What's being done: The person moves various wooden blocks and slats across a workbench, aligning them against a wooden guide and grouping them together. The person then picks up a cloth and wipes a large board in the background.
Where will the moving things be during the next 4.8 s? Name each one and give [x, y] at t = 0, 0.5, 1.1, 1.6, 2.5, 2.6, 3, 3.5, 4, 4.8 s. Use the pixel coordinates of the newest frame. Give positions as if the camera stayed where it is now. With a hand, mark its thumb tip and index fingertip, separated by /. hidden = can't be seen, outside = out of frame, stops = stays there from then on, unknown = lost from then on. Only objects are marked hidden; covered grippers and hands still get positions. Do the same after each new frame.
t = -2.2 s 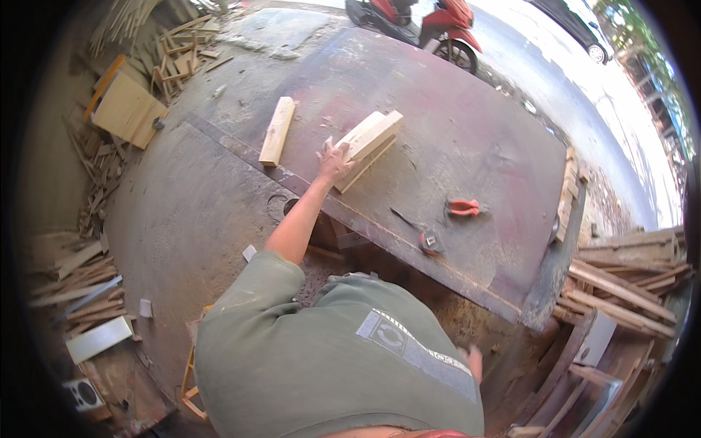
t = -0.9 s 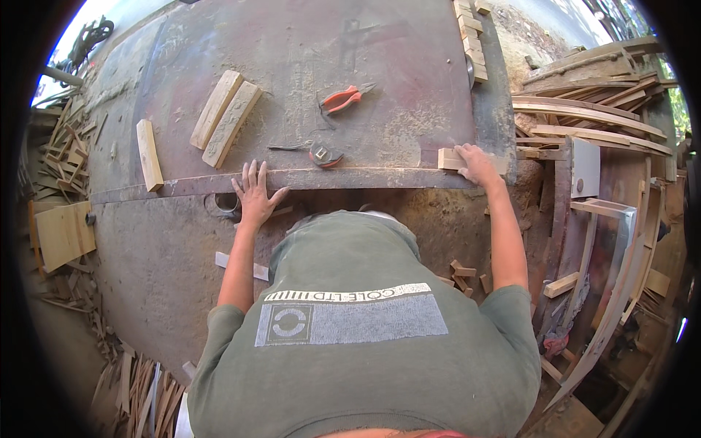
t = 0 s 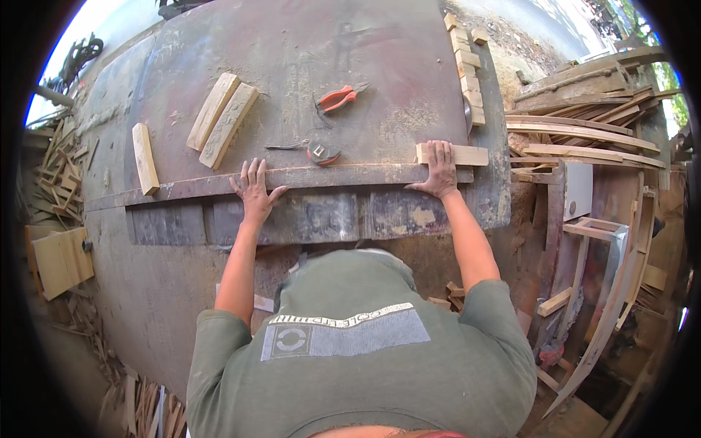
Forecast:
pale wooden block: [452, 154] [449, 121] [436, 162] hidden hidden hidden hidden hidden hidden hidden
pale wooden block: [229, 125] [229, 125] [229, 125] [244, 156] [468, 191] [463, 196] [456, 199] [456, 190] [455, 187] hidden
pale wooden block: [212, 111] [212, 111] [212, 111] [212, 111] [212, 111] [212, 111] [212, 111] [212, 111] [212, 111] [221, 213]
sliding table top with wooden guide: [301, 88] [302, 65] [286, 101] [301, 114] [301, 114] [301, 114] [301, 124] [302, 103] [303, 112] [288, 233]
left hand: [287, 190]/[262, 163] [285, 150]/[265, 129] [289, 185]/[269, 174] [239, 192]/[247, 197] [285, 238]/[263, 211] [284, 235]/[263, 209] [287, 236]/[263, 210] [285, 223]/[261, 200] [284, 220]/[261, 196] [222, 250]/[197, 246]
right hand: [407, 187]/[432, 142] [404, 148]/[427, 104] [439, 172]/[438, 146] [453, 300]/[463, 291] [452, 196]/[448, 173] [450, 203]/[447, 180] [414, 229]/[434, 188] [403, 219]/[432, 181] [401, 216]/[429, 179] [451, 319]/[454, 305]

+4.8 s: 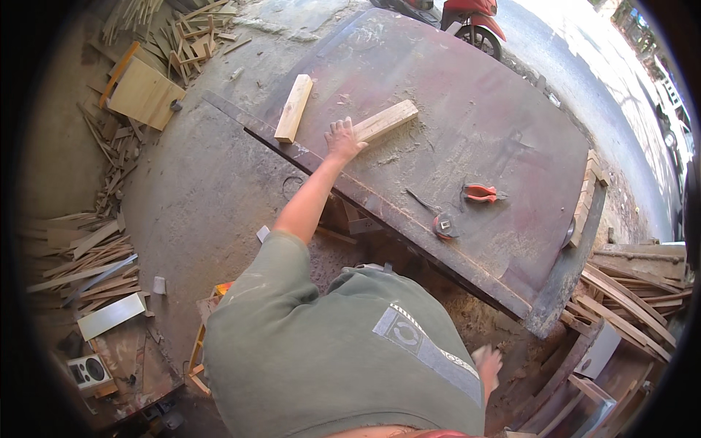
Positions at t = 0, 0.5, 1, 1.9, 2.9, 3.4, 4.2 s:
pale wooden block: [381, 123] [452, 182] [537, 293] [533, 291] [558, 242] [563, 217] hidden
sliding table top with wooden guide: [433, 148] [433, 148] [433, 148] [433, 148] [477, 127] [477, 108] [437, 156]
left hand: [366, 141]/[348, 121] [427, 179]/[427, 189] [426, 221]/[413, 205] [383, 228]/[377, 191] [410, 182]/[409, 149] [426, 160]/[418, 128] [317, 144]/[293, 128]
right hand: [479, 359]/[490, 346] [478, 290]/[500, 272] [528, 291]/[530, 269] [511, 291]/[525, 276] [500, 249]/[538, 228] [512, 220]/[545, 201] [494, 343]/[499, 329]

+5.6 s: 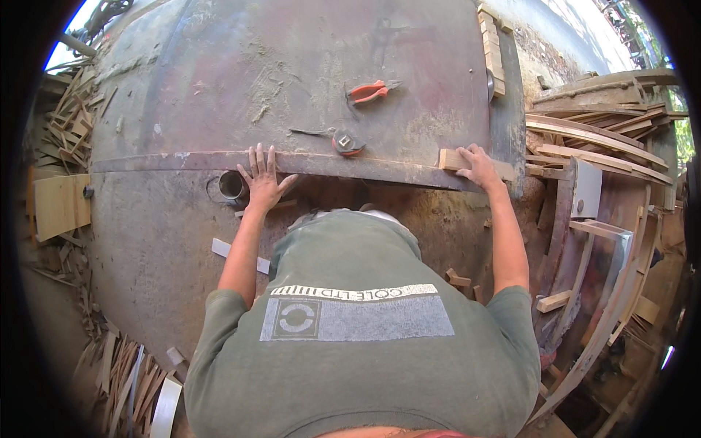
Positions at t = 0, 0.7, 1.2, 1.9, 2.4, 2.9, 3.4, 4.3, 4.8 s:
pale wooden block: [476, 165] [475, 130] [489, 49] [499, 59] [571, 228] hidden hidden hidden hidden
sliding table top with wooden guide: [323, 79] [325, 85] [333, 25] [337, 28] [347, 56] [356, 62] stops
left hand: [294, 178]/[271, 147] [296, 179]/[272, 147] [301, 104]/[281, 78] [299, 86]/[275, 71] [286, 153]/[269, 132] [287, 150]/[271, 125] [292, 153]/[272, 123] [289, 157]/[272, 128] [285, 158]/[270, 128]
right hand: [460, 171]/[459, 150] [419, 189]/[450, 148] [423, 116]/[450, 80] [418, 92]/[440, 65] [476, 166]/[501, 165] [458, 309]/[464, 326] [389, 164]/[381, 165] [397, 206]/[401, 210] [396, 230]/[402, 236]

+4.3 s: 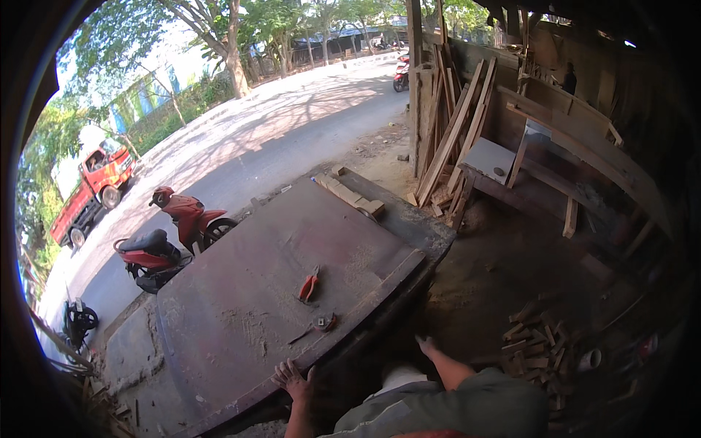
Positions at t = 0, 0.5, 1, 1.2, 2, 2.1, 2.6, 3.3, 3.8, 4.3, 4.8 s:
red cloth: [623, 234] [623, 234] [623, 234] [623, 234] [623, 234] [623, 234] [623, 234] [623, 234] [621, 248] [630, 244] [618, 279]
left hand: [315, 370]/[288, 361] [313, 373]/[286, 362] [407, 353]/[386, 347] [472, 322]/[473, 318] [477, 299]/[465, 302] [469, 297]/[457, 300] [521, 274]/[512, 278] [573, 257]/[570, 257] [630, 247]/[632, 239] [628, 227]/[629, 231] [607, 276]/[614, 284]
right hand: [415, 335]/[423, 335] [434, 347]/[444, 346] [499, 327]/[504, 333] [588, 300]/[589, 307] [491, 423]/[484, 431] [476, 437]/outside [510, 363]/[507, 371] [554, 359]/[552, 370] [515, 339]/[507, 344] [512, 321]/[502, 333] [608, 297]/[610, 307]

